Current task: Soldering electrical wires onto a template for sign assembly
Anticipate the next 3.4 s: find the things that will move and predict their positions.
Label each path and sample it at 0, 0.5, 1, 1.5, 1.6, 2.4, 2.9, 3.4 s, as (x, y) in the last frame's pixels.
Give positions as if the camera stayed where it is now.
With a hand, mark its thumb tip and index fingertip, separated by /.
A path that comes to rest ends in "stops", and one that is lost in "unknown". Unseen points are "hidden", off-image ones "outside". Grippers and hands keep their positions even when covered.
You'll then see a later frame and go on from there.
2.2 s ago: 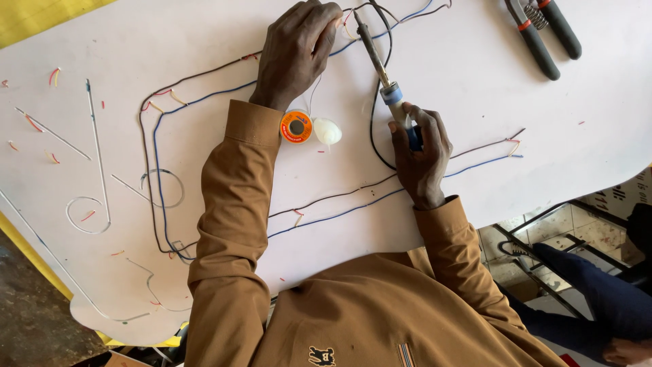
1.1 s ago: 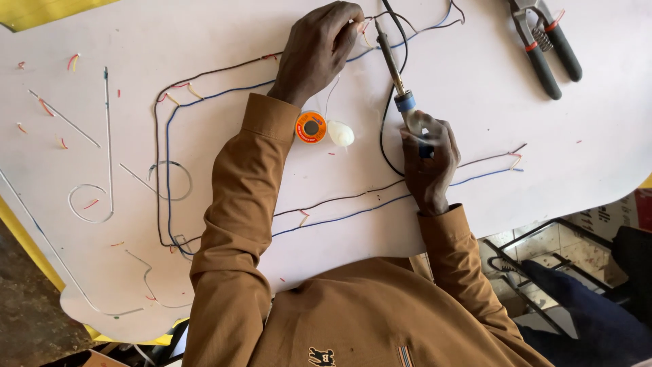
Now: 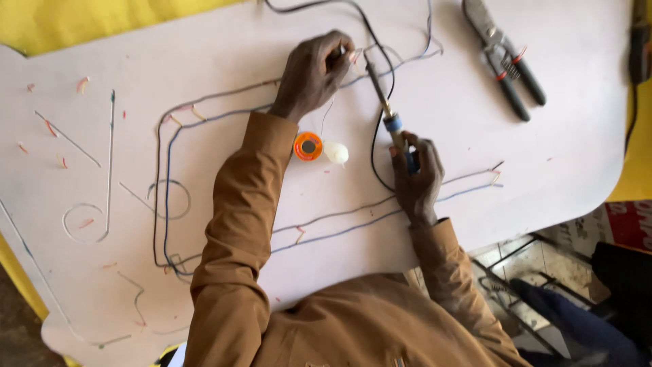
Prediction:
left hand: (353, 55)/(349, 58) (351, 56)/(347, 63) (352, 58)/(347, 64) (350, 52)/(346, 59) (349, 51)/(347, 57) (340, 46)/(342, 52) (345, 45)/(342, 51) (338, 49)/(334, 52)

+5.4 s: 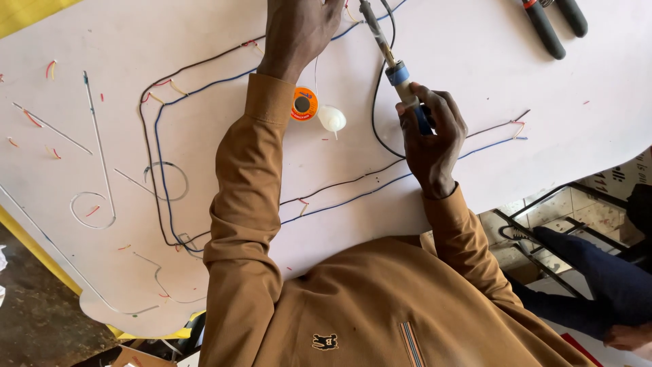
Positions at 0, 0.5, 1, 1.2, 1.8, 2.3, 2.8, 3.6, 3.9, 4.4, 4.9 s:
blue-handled soldering iron: (397, 74) (398, 75) (447, 69) (495, 45) (503, 27) (502, 19) (493, 20) stops
orange solder spool: (303, 104) (303, 104) (303, 104) (303, 104) (331, 126) stops
right hand: (402, 103)/(413, 89) (401, 102)/(414, 89) (441, 104)/(459, 89) (482, 80)/(501, 62) (482, 72)/(502, 53) (488, 68)/(499, 56) (403, 32)/(409, 4) outside/(420, 17) outside/(418, 15) outside outside/(396, 1)

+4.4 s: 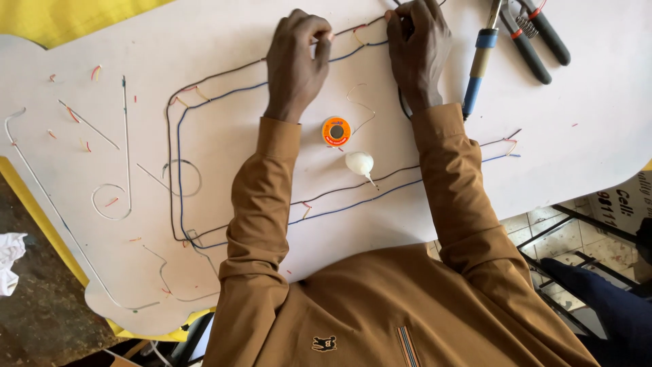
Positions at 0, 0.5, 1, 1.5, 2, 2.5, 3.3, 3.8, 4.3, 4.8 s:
small white glue bottle: (360, 163) (360, 163) (360, 163) (360, 163) (362, 173) (425, 88) (414, 56) stops
left hand: (325, 36)/(328, 38) (368, 19)/(360, 17) (368, 20)/(373, 22) (366, 17)/(372, 19) (360, 24)/(374, 24) (356, 25)/(371, 26) (349, 24)/(369, 20) (349, 22)/(369, 13) (349, 19)/(345, 20) (352, 23)/(380, 18)
right hand: (389, 12)/(399, 21) (392, 12)/(400, 23) (389, 14)/(397, 24) (412, 39)/outside (345, 184)/(345, 159) (408, 92)/(437, 86) (403, 62)/(416, 50) (403, 62)/(414, 50) (407, 60)/(420, 49) (408, 61)/(421, 51)

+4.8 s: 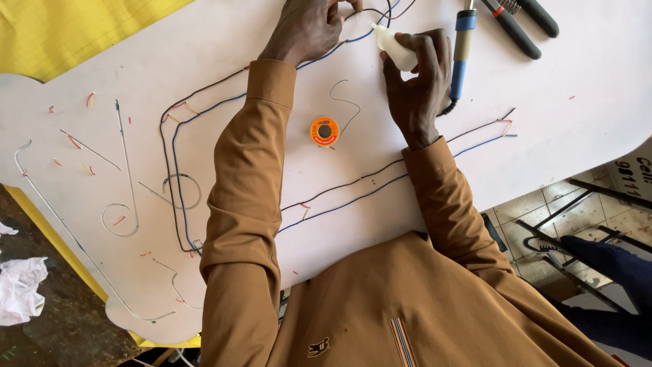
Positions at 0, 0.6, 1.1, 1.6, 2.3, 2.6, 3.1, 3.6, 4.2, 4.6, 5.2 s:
small white glue bottle: (395, 49) (409, 43) (393, 6) (397, 1) (402, 6) (409, 34) (375, 89) stops
left hand: (328, 21)/(355, 13) (327, 20)/(355, 14) (336, 17)/(348, 13) (334, 20)/(349, 17) (356, 35)/(344, 25) (355, 41)/(346, 25) (321, 29)/(335, 12) (338, 21)/(340, 22) (332, 14)/(338, 13) (328, 19)/(335, 5) (338, 18)/(334, 13)
right hand: (386, 53)/(397, 41) (385, 44)/(397, 31) (375, 7)/outside outside (383, 12)/(389, 3) (387, 23)/(392, 27) (384, 98)/(373, 67) (371, 11)/outside (368, 7)/(376, 13) (371, 8)/(376, 10) (375, 16)/(378, 16)

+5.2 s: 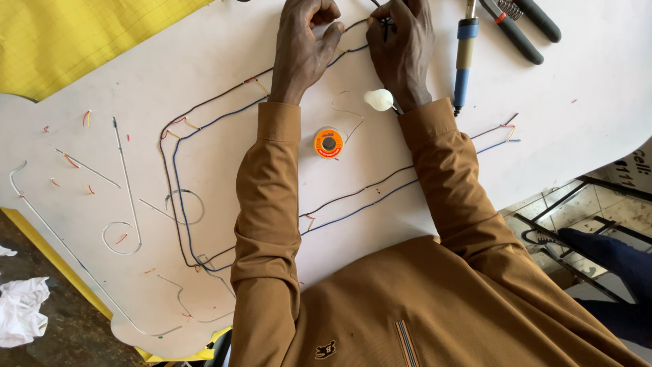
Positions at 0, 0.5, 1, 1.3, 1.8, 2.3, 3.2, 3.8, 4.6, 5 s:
left hand: (338, 27)/(335, 23) (343, 26)/(331, 23) (353, 19)/(333, 22) (353, 23)/(333, 23) (353, 22)/(333, 24) (302, 65)/(318, 46) (335, 51)/(357, 38) (332, 57)/(354, 37) (335, 58)/(355, 39) (334, 59)/(354, 44)
right hand: (375, 23)/(378, 23) (383, 17)/(369, 21) (382, 18)/(372, 23) (379, 17)/(369, 19) (381, 21)/(374, 22) (392, 30)/(371, 27) (391, 26)/(376, 28) (395, 28)/(374, 21) (393, 34)/(372, 28) (391, 33)/(372, 28)

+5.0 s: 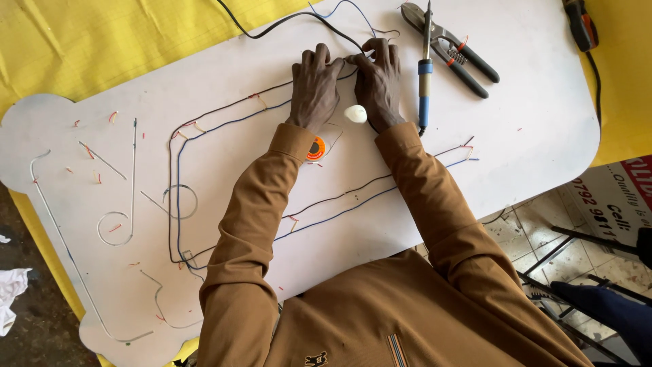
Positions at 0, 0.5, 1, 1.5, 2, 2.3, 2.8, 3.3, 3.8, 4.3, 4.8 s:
orange solder spool: (316, 149) (316, 149) (316, 149) (316, 149) (316, 149) (316, 149) (316, 149) (313, 153) (453, 143) outside outside
small white glue bottle: (356, 113) (356, 113) (356, 113) (356, 113) (356, 113) (356, 113) (356, 113) (355, 131) (512, 136) outside outside
left hand: (320, 82)/(335, 72) (321, 80)/(338, 65) (322, 81)/(339, 67) (324, 78)/(341, 64) (322, 78)/(342, 61) (319, 82)/(338, 65) (313, 120)/(316, 101) (329, 159)/(313, 133) (472, 151)/(466, 126) outside outside
right hand: (364, 64)/(349, 59) (363, 66)/(347, 56) (366, 61)/(350, 55) (358, 62)/(347, 59) (359, 62)/(348, 57) (366, 61)/(348, 55) (388, 68)/(371, 54) (342, 141)/(348, 123) (509, 142)/(525, 115) outside outside

